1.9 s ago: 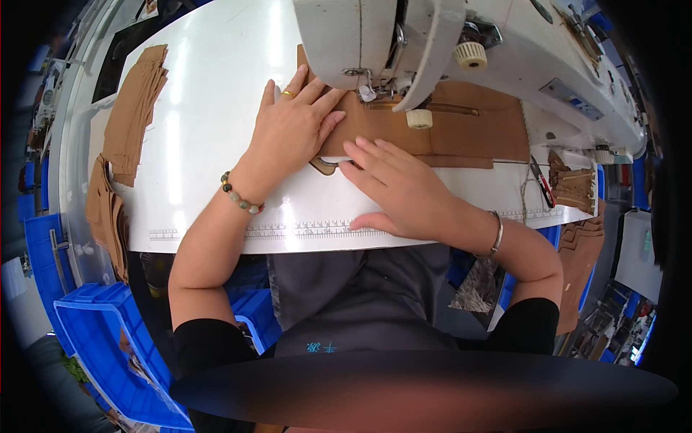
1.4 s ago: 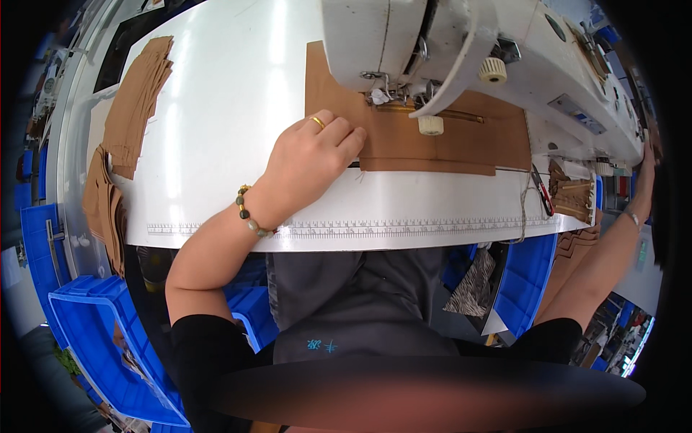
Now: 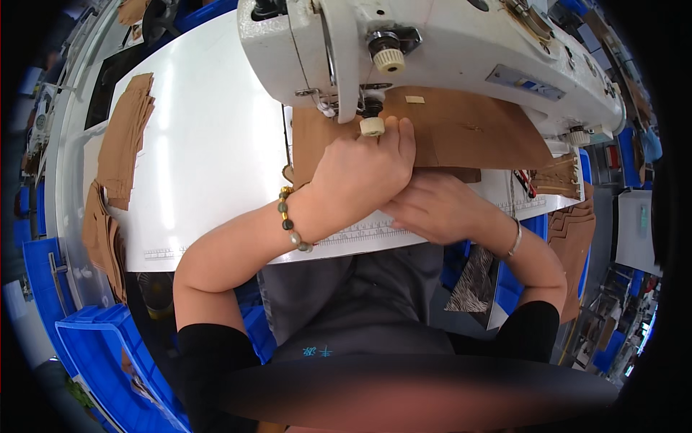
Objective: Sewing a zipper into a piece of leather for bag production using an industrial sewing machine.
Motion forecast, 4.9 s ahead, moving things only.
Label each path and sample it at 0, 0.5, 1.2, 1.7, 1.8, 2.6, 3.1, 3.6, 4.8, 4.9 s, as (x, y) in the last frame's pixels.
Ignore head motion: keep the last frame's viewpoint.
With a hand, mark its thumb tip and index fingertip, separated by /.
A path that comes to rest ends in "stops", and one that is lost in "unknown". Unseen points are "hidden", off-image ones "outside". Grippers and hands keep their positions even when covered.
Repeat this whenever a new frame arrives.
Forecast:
brown leather panel with gold zipper: (416, 128) (400, 138) (374, 118) (373, 122) (373, 123) (365, 120) (363, 122) (364, 125) (365, 117) (364, 117)
left hand: (376, 150)/(392, 122) (338, 170)/(352, 138) (312, 133)/(316, 134) (308, 202)/(309, 186) (301, 209)/(302, 191) (310, 128)/(318, 102) (309, 129)/(314, 102) (268, 113)/(266, 88) (307, 129)/(320, 120) (310, 128)/(322, 118)
right hand: (402, 221)/(397, 204) (473, 162)/(473, 144) (373, 146)/(373, 139) (356, 149)/(353, 137) (357, 150)/(355, 138) (362, 149)/(357, 140) (364, 151)/(356, 144) (364, 156)/(353, 138) (363, 135)/(367, 136) (362, 134)/(365, 134)

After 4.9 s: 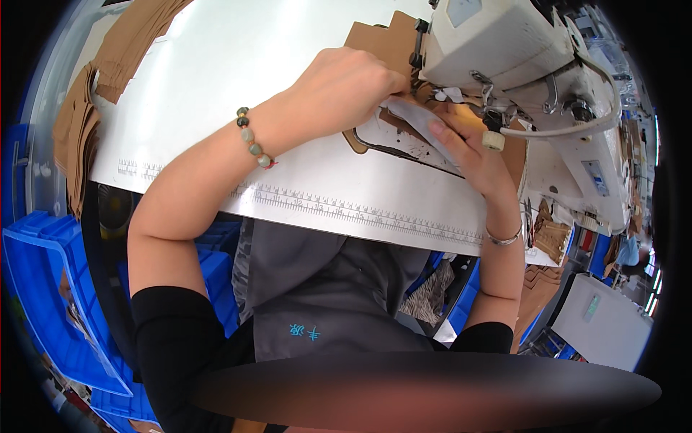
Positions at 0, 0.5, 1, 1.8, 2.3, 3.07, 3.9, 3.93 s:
brown leather panel with gold zipper: (439, 110) (440, 110) (437, 112) (436, 110) (435, 129) (446, 125) (453, 120) (454, 119)
left hand: (380, 92)/(395, 89) (381, 94)/(392, 90) (369, 104)/(382, 100) (368, 104)/(384, 101) (368, 155)/(390, 121) (386, 136)/(403, 105) (396, 136)/(408, 108) (396, 135)/(408, 108)
right hand: (431, 125)/(425, 125) (427, 134)/(426, 123) (442, 134)/(434, 120) (419, 142)/(410, 118) (396, 187)/(412, 126) (411, 184)/(423, 115) (622, 238)/(619, 223) (624, 240)/(620, 224)

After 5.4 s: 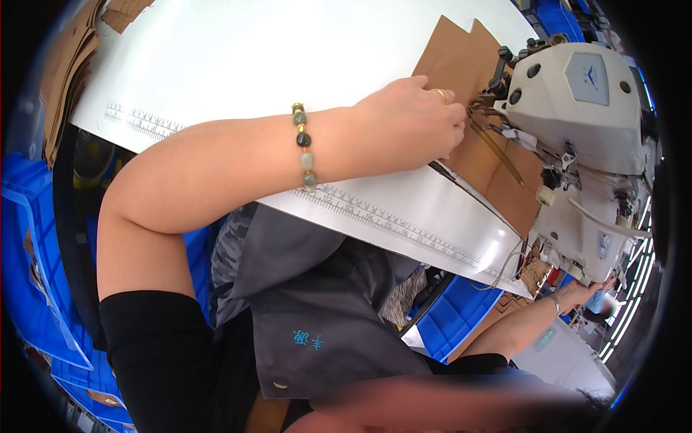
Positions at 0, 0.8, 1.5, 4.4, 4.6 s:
sewing machine handwheel: (597, 281) (597, 267) (609, 287) (596, 279) (599, 275)
left hand: (437, 152)/(447, 124) (431, 150)/(448, 119) (423, 147)/(446, 117) (433, 140)/(447, 112) (433, 140)/(446, 113)
right hand: (601, 284)/(602, 275) (603, 275)/(600, 264) (458, 158)/(462, 151) (598, 278)/(593, 271) (604, 268)/(598, 262)

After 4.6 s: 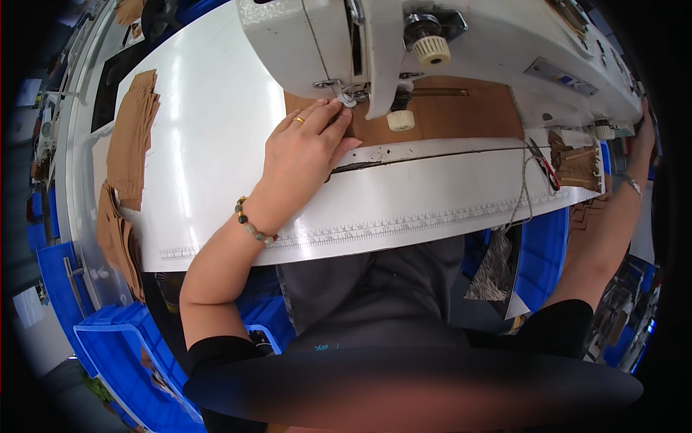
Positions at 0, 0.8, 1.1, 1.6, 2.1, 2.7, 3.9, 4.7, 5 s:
brown leather panel with gold zipper: (402, 105) (405, 106) (406, 170) (394, 177) (393, 180) (395, 177) (397, 177) stops
left hand: (353, 144)/(344, 117) (437, 120)/(418, 92) (388, 199)/(373, 177) (337, 159)/(330, 121) (353, 168)/(345, 122) (362, 171)/(351, 124) (367, 173)/(352, 125) (359, 168)/(350, 121) (351, 161)/(356, 123)

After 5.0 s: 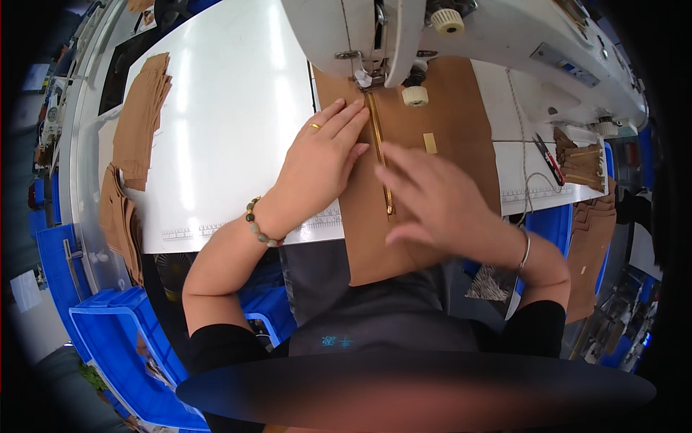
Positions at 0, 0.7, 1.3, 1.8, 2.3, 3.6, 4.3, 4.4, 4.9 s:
brown leather panel with gold zipper: (409, 160) (407, 145) (407, 145) (406, 149) (406, 149) (426, 137) (424, 145) (422, 147) (406, 158)
left hand: (361, 146)/(368, 109) (370, 222)/(377, 213) (371, 226)/(380, 216) (363, 231)/(368, 220) (369, 230)/(373, 221) (391, 231)/(386, 214) (378, 235)/(375, 217) (374, 238)/(374, 217) (368, 264)/(381, 237)
right hand: (396, 235)/(381, 166) (426, 237)/(398, 205) (439, 224)/(412, 194) (419, 244)/(385, 222) (426, 239)/(394, 217) (481, 158)/(469, 144) (478, 239)/(463, 225) (483, 265)/(466, 253) (402, 233)/(396, 208)

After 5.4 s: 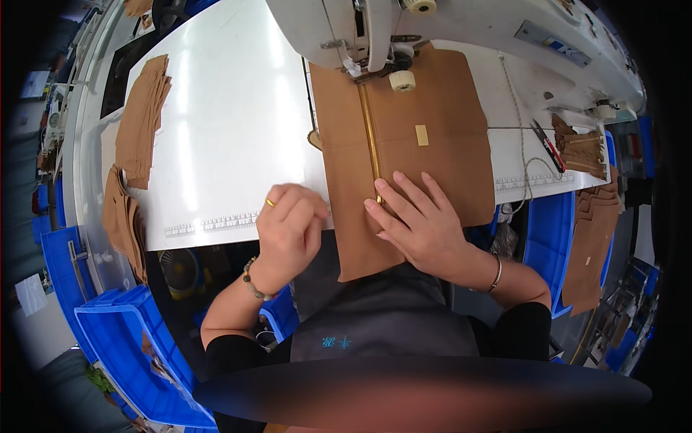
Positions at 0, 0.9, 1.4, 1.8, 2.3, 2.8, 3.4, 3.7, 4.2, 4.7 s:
brown leather panel with gold zipper: (400, 149) (399, 148) (402, 150) (400, 146) (397, 139) (398, 137) (391, 110) (392, 109) (394, 110) (391, 98)
left hand: (309, 211)/(322, 208) (368, 178)/(352, 94) (369, 178)/(359, 100) (370, 170)/(358, 97) (367, 162)/(354, 93) (371, 198)/(361, 131) (368, 155)/(351, 94) (367, 152)/(351, 96) (368, 179)/(364, 128) (369, 160)/(362, 113)
right hand: (383, 234)/(373, 203) (387, 170)/(375, 106) (392, 169)/(379, 108) (392, 161)/(381, 104) (390, 154)/(378, 99) (391, 192)/(379, 141) (383, 151)/(372, 103) (381, 148)/(373, 103) (388, 165)/(376, 128) (386, 153)/(378, 116)

